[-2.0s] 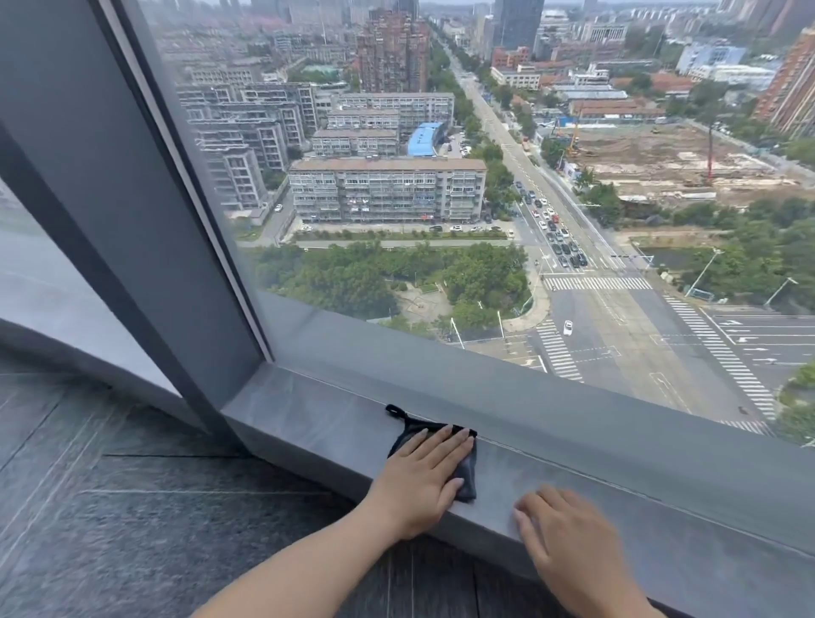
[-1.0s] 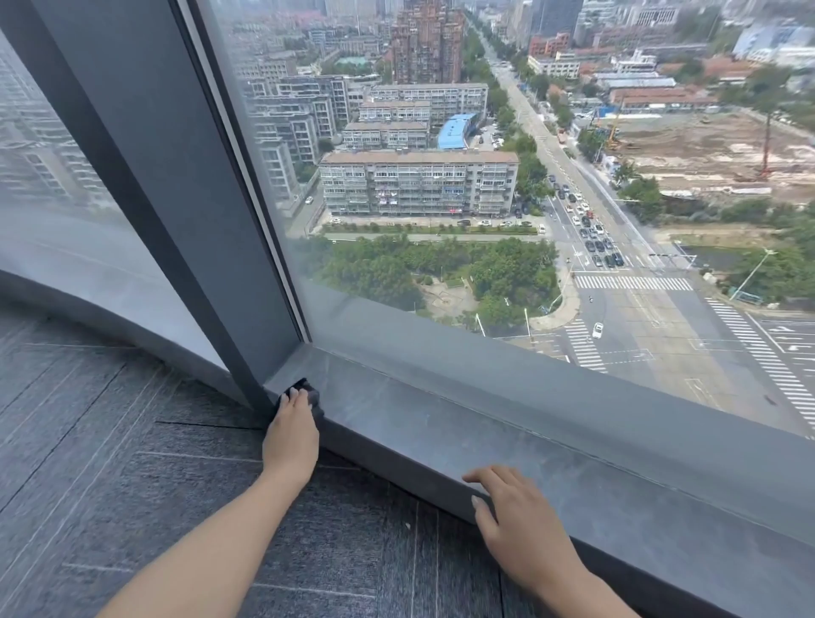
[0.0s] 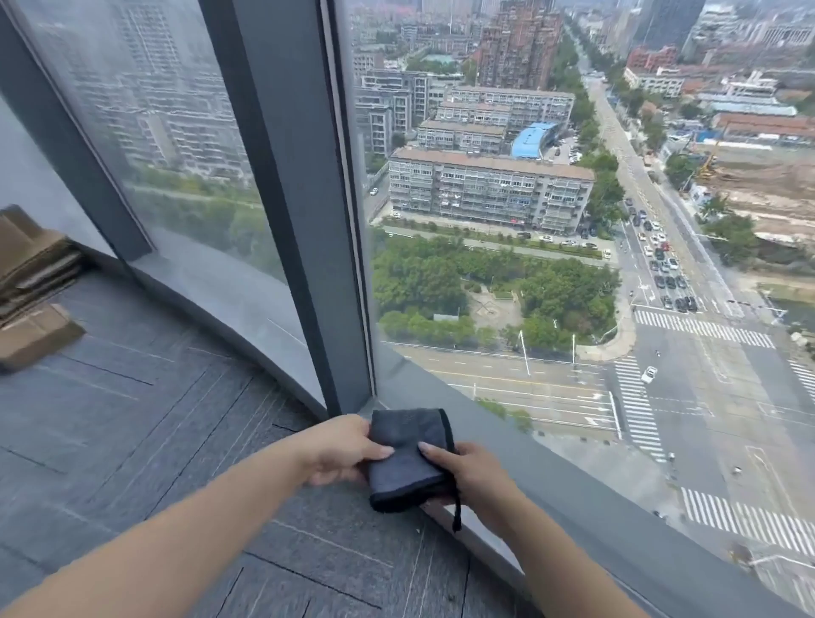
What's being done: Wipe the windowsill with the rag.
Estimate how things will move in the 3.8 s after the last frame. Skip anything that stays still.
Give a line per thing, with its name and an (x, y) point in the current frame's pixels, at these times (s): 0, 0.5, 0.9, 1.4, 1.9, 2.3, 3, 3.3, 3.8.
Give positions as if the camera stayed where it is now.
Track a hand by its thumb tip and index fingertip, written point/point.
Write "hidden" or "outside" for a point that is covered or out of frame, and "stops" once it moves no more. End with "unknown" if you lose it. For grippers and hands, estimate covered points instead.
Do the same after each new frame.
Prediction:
dark gray rag: (411, 459) outside hidden hidden hidden hidden hidden hidden hidden
right hand: (418, 454)/(417, 460) outside unknown

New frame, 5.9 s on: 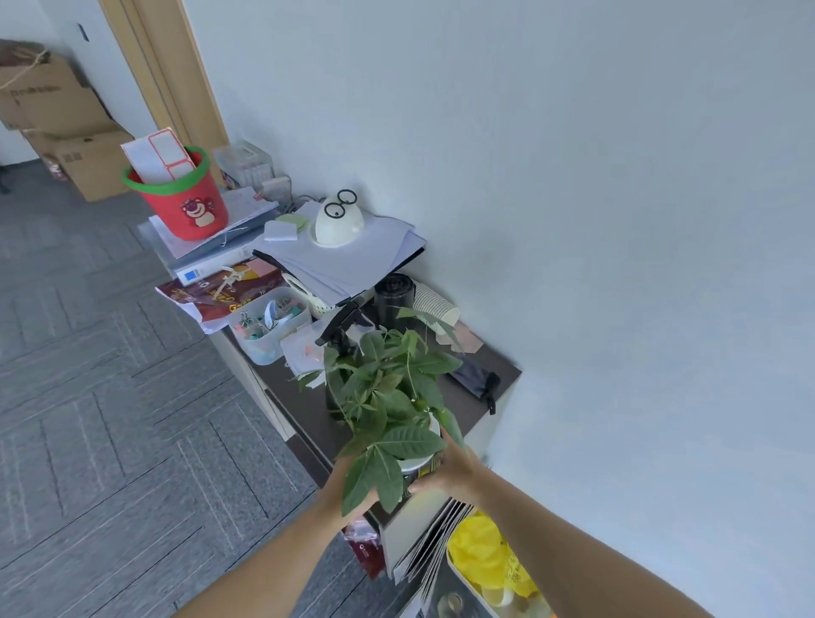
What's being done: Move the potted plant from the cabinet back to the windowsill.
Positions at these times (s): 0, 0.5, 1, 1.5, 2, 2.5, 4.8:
small potted plant: (397, 414) (740, 544) hidden hidden hidden hidden hidden
right hand: (412, 490)/(416, 435) outside/(734, 561) unknown

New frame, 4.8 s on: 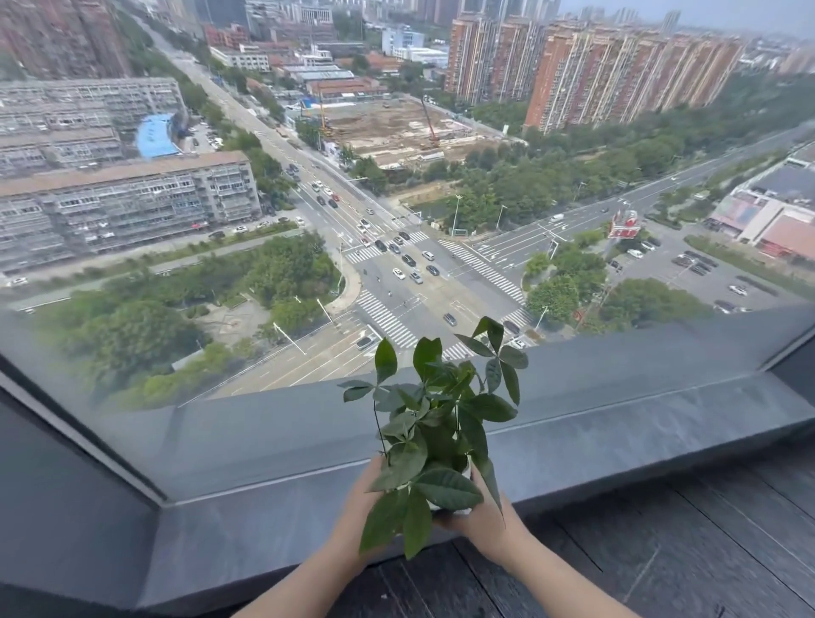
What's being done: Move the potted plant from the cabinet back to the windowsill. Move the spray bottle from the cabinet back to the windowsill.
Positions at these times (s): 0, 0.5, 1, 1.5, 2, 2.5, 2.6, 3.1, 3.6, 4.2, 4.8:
left hand: (400, 495)/(404, 491) (327, 548)/(319, 483) unknown
right hand: (435, 519)/(439, 475) (530, 565)/(529, 486) unknown

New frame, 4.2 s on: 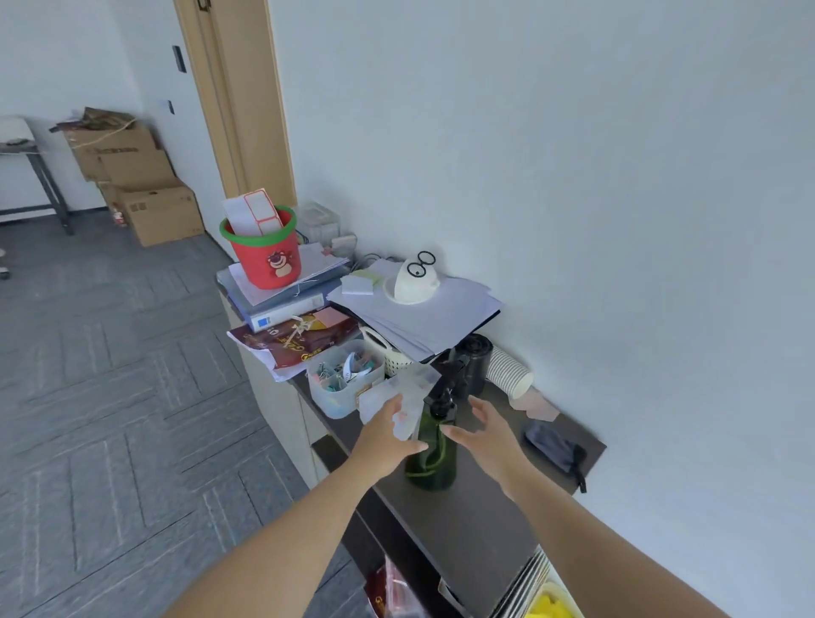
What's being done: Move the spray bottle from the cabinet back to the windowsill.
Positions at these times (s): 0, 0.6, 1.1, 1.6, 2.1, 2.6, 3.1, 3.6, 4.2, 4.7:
green spray bottle: (433, 440) (527, 422) hidden hidden hidden hidden hidden hidden hidden hidden
left hand: (430, 445)/(401, 395) (531, 452)/(530, 421) unknown
right hand: (438, 428)/(467, 396) (526, 399)/(543, 378) unknown

